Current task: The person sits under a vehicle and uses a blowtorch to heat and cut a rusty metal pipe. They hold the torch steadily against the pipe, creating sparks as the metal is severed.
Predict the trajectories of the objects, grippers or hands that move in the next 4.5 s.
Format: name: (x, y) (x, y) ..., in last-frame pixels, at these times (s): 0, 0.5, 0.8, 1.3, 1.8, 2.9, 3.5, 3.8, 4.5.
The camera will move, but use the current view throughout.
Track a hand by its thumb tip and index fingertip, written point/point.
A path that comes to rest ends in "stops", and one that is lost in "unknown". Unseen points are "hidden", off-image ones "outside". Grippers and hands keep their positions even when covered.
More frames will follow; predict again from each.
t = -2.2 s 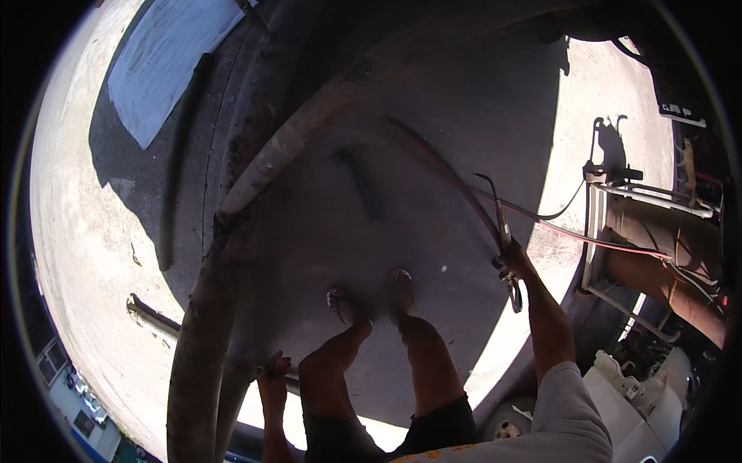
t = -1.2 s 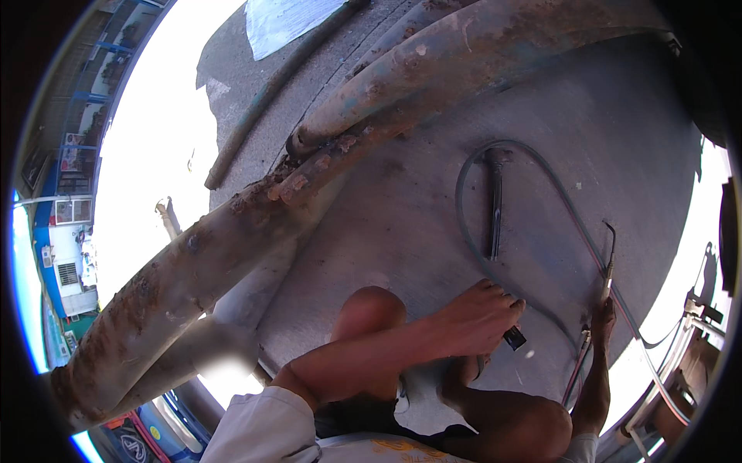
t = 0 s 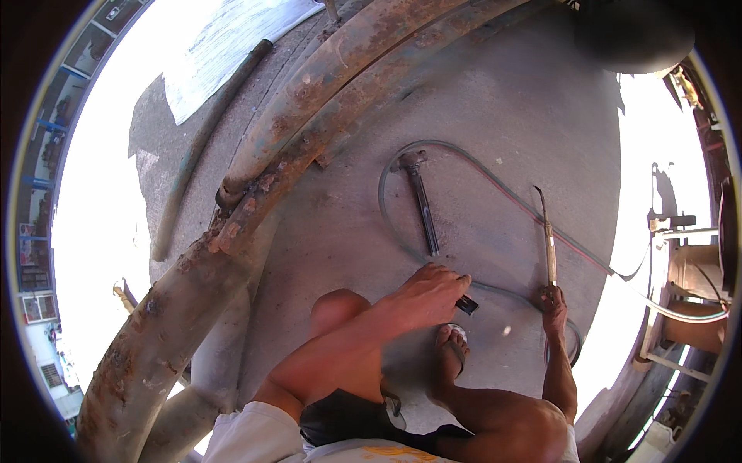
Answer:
black-handled hammer: (421, 200) (421, 200) (421, 200) (422, 196) (456, 209) (319, 190) (296, 230) (327, 304) (327, 255)
small black lighter: (466, 304) (458, 312) (458, 322) (391, 310) (424, 303) hidden hidden hidden hidden
left hand: (447, 299)/(463, 279) (444, 308)/(457, 285) (445, 317)/(458, 295) (380, 309)/(395, 274) (399, 306)/(408, 286) (412, 386)/(410, 381) (416, 396)/(419, 388) (421, 391)/(420, 385) (429, 398)/(431, 387)
right hand: (546, 295)/(549, 283) (540, 293)/(550, 282) (508, 253)/(517, 238) (420, 209)/(428, 198) (455, 221)/(461, 218) (338, 201)/(365, 171) (322, 247)/(335, 202) (360, 306)/(370, 264) (353, 264)/(378, 224)

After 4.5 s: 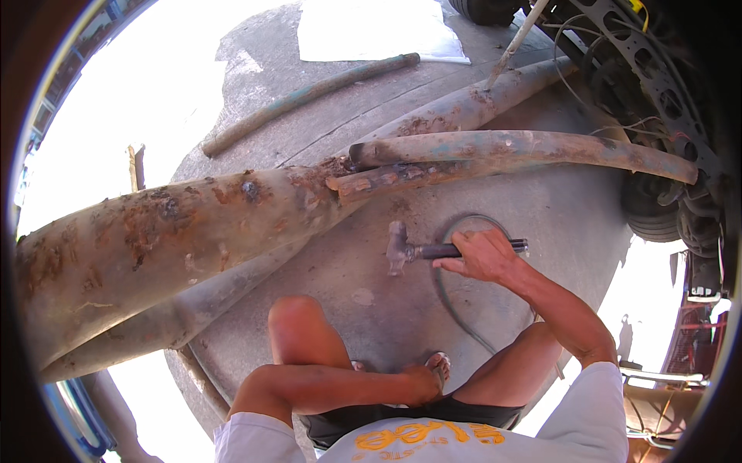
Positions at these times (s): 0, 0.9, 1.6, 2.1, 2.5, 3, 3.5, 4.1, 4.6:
black-handled hammer: (441, 250) (405, 286) (435, 251) (447, 292) (437, 262) (479, 257) (487, 272) (495, 275) (495, 275)
small black lighter: hidden hidden hidden hidden hidden hidden hidden (476, 410) (429, 389)
left hand: (417, 402)/(418, 395) (415, 402)/(416, 396) (418, 402)/(415, 399) (409, 405)/(405, 402) (396, 398)/(397, 395) (390, 384)/(390, 377) (415, 393)/(413, 388) (478, 397)/(475, 377) (429, 375)/(438, 348)
right hand: (440, 267)/(467, 250) (416, 274)/(440, 241) (432, 278)/(447, 244) (437, 308)/(463, 293) (432, 274)/(451, 254) (473, 268)/(485, 258) (490, 282)/(487, 275) (585, 285)/(557, 291) (676, 179)/(640, 190)

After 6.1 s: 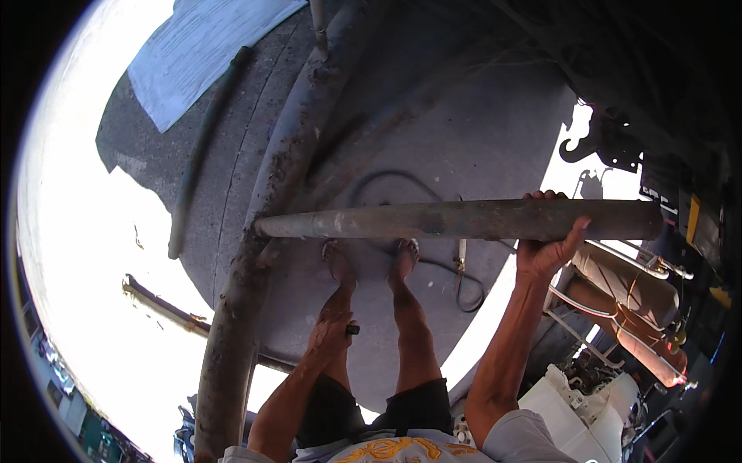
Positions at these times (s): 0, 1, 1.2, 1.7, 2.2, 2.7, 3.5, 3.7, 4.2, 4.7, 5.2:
small black lighter: (351, 330) hidden hidden (388, 339) (414, 331) (400, 327) (441, 325) (490, 346) (499, 325) (481, 258) (478, 245)
rusty metal pipe with teal paint patches: (458, 220) (472, 268) (464, 276) (454, 287) (452, 294) (462, 283) (477, 308) (493, 322) (499, 310) (491, 260) (482, 230)
left hand: (349, 329)/(350, 316) (361, 308)/(361, 302) (359, 295)/(377, 304) (389, 307)/(406, 308) (390, 298)/(415, 299) (365, 293)/(404, 288) (425, 286)/(437, 288) (492, 313)/(492, 316) (515, 299)/(503, 296) (492, 226)/(490, 237) (493, 221)/(485, 226)
right hand: (589, 223)/(559, 193) (562, 322)/(561, 250) (559, 314)/(555, 263) (559, 322)/(548, 284) (561, 341)/(549, 292) (558, 307)/(540, 274) (579, 340)/(566, 308) (587, 363)/(574, 340) (555, 374)/(548, 357) (562, 305)/(553, 287) (546, 279)/(538, 269)

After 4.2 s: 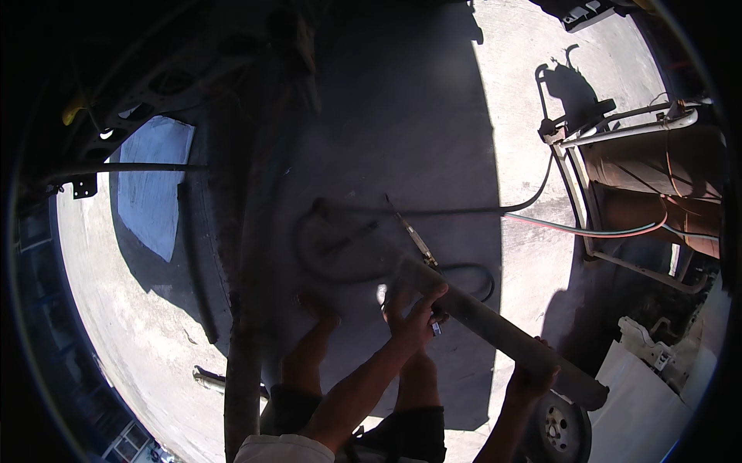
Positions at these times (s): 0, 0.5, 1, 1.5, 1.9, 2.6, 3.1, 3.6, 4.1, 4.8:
brass cutting torch with hose: (417, 241) (417, 241) (417, 241) (417, 241) (417, 241) (417, 241) (417, 241) (417, 241) (430, 222) (410, 244)
small black lighter: (435, 325) (387, 255) (409, 236) (418, 199) hidden hidden hidden hidden hidden hidden
rusty metal pipe with teal paint patches: (454, 301) (433, 244) (424, 214) (409, 167) (362, 96) stops
left hand: (442, 287)/(435, 286) (380, 215)/(389, 226) (409, 202)/(411, 211) (418, 172)/(418, 177) (405, 164)/(402, 150) (321, 320)/(308, 302) (337, 310)/(327, 293) (349, 315)/(348, 300) (343, 300)/(342, 285) (352, 286)/(353, 282)
right hand: (559, 370)/(549, 343) (499, 272)/(493, 246) (514, 231)/(504, 222) (504, 168)/(494, 160) (459, 112)/(452, 110) (387, 196)/(387, 197) (401, 198)/(402, 197) (415, 207)/(419, 213) (435, 244)/(445, 235) (427, 263)/(430, 257)

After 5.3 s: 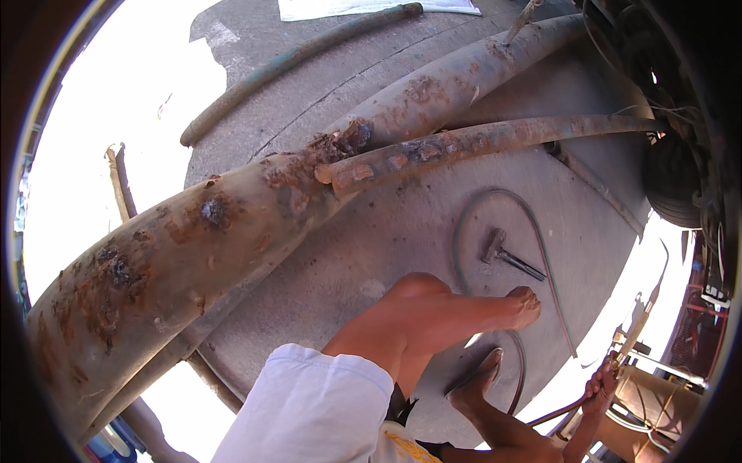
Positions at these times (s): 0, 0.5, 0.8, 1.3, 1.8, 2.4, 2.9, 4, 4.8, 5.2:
brass cutting torch with hose: (634, 331) (650, 297) (610, 260) (562, 239) (589, 351) (510, 386) (437, 394) (476, 398) (507, 395) (491, 407)
small black lighter: hidden hidden (494, 264) (469, 227) (543, 244) (491, 243) (439, 205) (435, 168) (440, 187) (442, 189)
left hand: (518, 315)/(519, 312) (507, 272)/(503, 269) (490, 274)/(479, 264) (477, 243)/(456, 226) (536, 257)/(524, 248) (477, 254)/(475, 241) (433, 221)/(427, 212) (451, 175)/(433, 187) (470, 198)/(438, 191) (475, 198)/(436, 194)
right hand: (609, 365)/(609, 356) (602, 312)/(597, 302) (545, 296)/(546, 284) (516, 296)/(510, 282) (539, 366)/(538, 353) (502, 397)/(514, 378) (456, 403)/(472, 384) (452, 412)/(463, 396) (457, 404)/(474, 388) (453, 410)/(474, 397)

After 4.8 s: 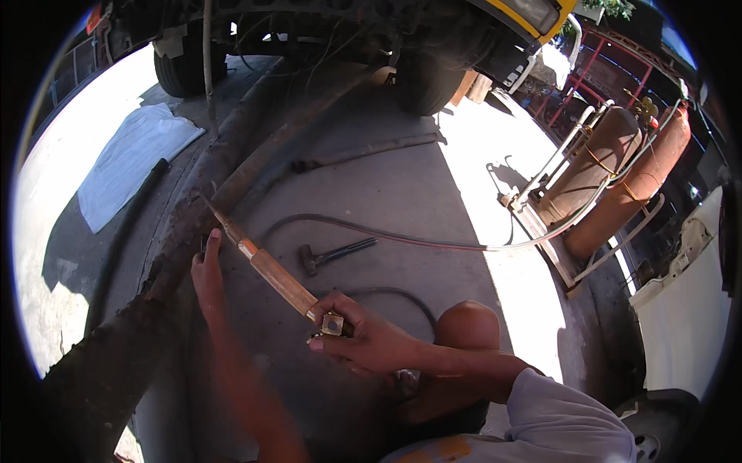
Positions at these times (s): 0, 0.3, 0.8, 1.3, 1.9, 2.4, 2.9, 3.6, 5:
brass cutting torch with hose: (276, 275) (277, 282) (280, 284) (273, 287) (271, 276) (290, 188) (283, 295) (239, 325) (227, 352)
small black lighter: (204, 244) (203, 243) (200, 249) (200, 247) (249, 243) (264, 251) (246, 286) (196, 315) (205, 336)
left hand: (213, 231)/(215, 252) (209, 226)/(213, 254) (201, 230)/(220, 255) (198, 230)/(213, 250) (253, 239)/(272, 267) (277, 232)/(304, 251) (257, 275)/(278, 291) (213, 303)/(227, 320) (219, 334)/(225, 346)
right hand: (314, 342)/(318, 320) (317, 349)/(324, 325) (323, 345)/(331, 322) (326, 329)/(327, 325) (319, 327)/(322, 315) (331, 245)/(340, 232) (321, 330)/(322, 318) (283, 349)/(276, 340) (259, 390)/(257, 379)

